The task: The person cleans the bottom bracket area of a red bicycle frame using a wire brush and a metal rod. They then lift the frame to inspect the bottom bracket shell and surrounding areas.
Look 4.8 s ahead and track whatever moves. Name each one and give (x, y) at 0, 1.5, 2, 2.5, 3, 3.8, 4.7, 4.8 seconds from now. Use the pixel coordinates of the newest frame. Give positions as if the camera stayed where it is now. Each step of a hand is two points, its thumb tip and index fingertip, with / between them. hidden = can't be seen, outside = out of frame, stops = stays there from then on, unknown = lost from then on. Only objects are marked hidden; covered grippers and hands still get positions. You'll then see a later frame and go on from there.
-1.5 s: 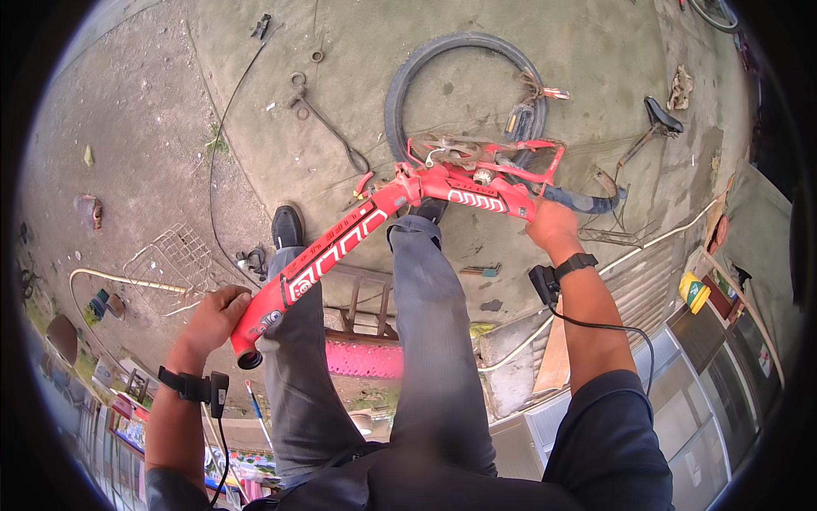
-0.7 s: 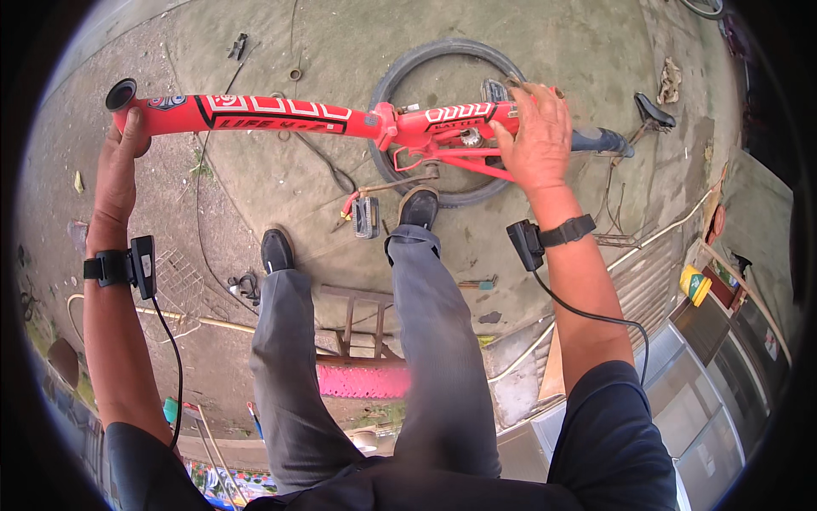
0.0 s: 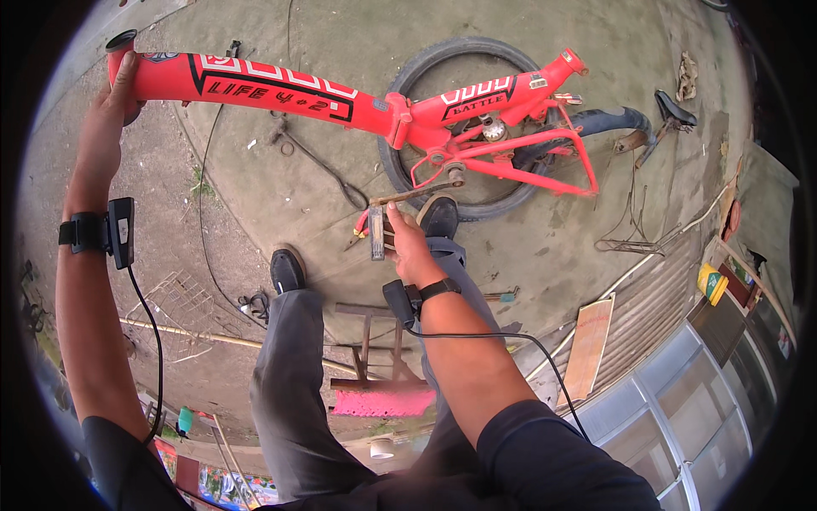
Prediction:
red folding bicycle frame: (421, 119) (421, 142) (421, 137) (424, 131) (428, 126) (434, 104) (454, 123) (461, 125)
left hand: (130, 58)/(146, 78) (148, 121)/(161, 131) (136, 143)/(151, 150) (120, 231)/(136, 232) (142, 242)/(160, 236) (155, 258)/(170, 209) (294, 375)/(237, 305) (327, 385)/(256, 316)
right hand: (386, 206)/(378, 218) (434, 105)/(445, 110) (434, 110)/(445, 116) (432, 107)/(442, 115) (430, 103)/(440, 107) (515, 43)/(507, 50) (514, 52)/(504, 52) (511, 50)/(501, 50)

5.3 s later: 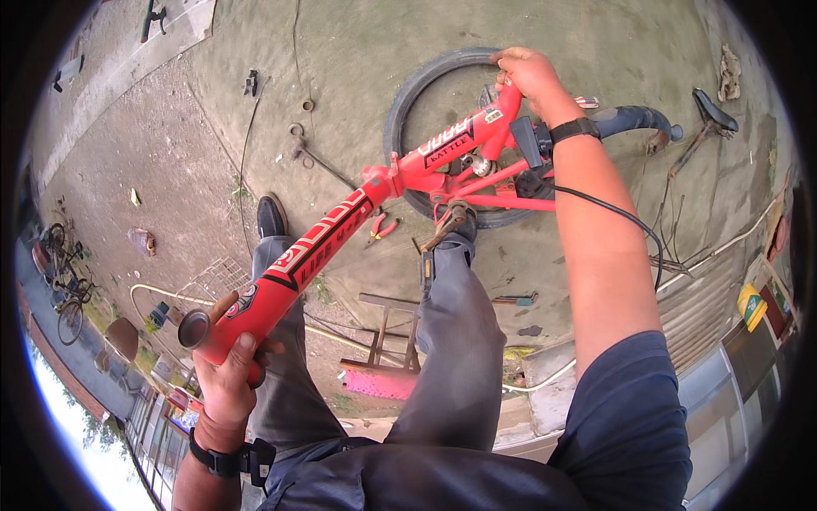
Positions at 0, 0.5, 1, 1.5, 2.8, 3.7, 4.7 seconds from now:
red folding bicycle frame: (414, 171) (384, 160) (394, 141) (373, 165) (364, 184) (370, 263) (350, 278)
left hand: (244, 333)/(234, 296) (232, 305)/(229, 268) (248, 371)/(236, 314) (197, 361)/(187, 319) (238, 308)/(236, 281) (228, 383)/(217, 357) (216, 393)/(204, 369)
right hand: (498, 61)/(489, 61) (496, 69)/(492, 70) (577, 134)/(573, 135) (530, 257)/(532, 236) (440, 289)/(446, 289) (442, 423)/(453, 402) (428, 438)/(441, 417)

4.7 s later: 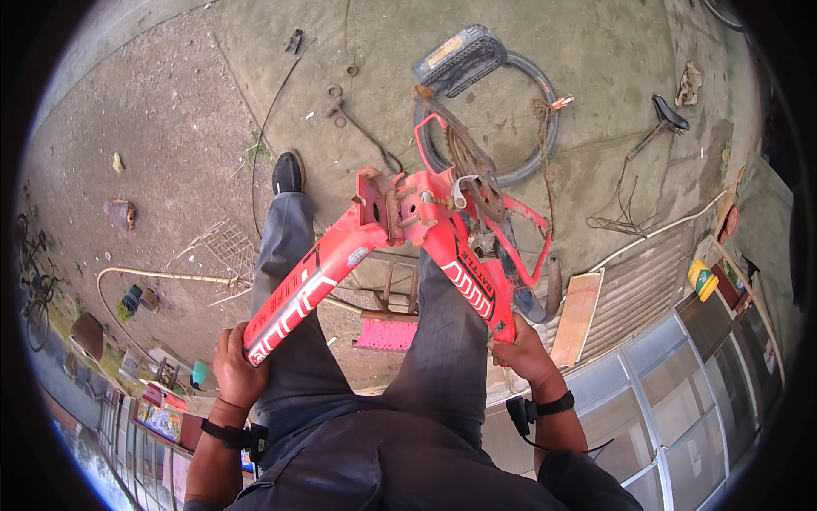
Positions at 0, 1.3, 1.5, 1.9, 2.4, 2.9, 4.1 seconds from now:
red folding bicycle frame: (424, 208) (417, 224) (412, 228) (407, 225) (414, 203) (425, 176) (429, 173)
left hand: (260, 351)/(246, 324) (330, 278)/(319, 242) (319, 278)/(308, 235) (309, 278)/(298, 232) (311, 259)/(298, 212) (325, 228)/(317, 184) (337, 209)/(336, 173)
right hand: (489, 343)/(493, 326) (484, 353)/(492, 329) (478, 350)/(488, 326) (471, 345)/(481, 320) (469, 323)/(477, 303) (469, 296)/(472, 281) (455, 291)/(461, 284)

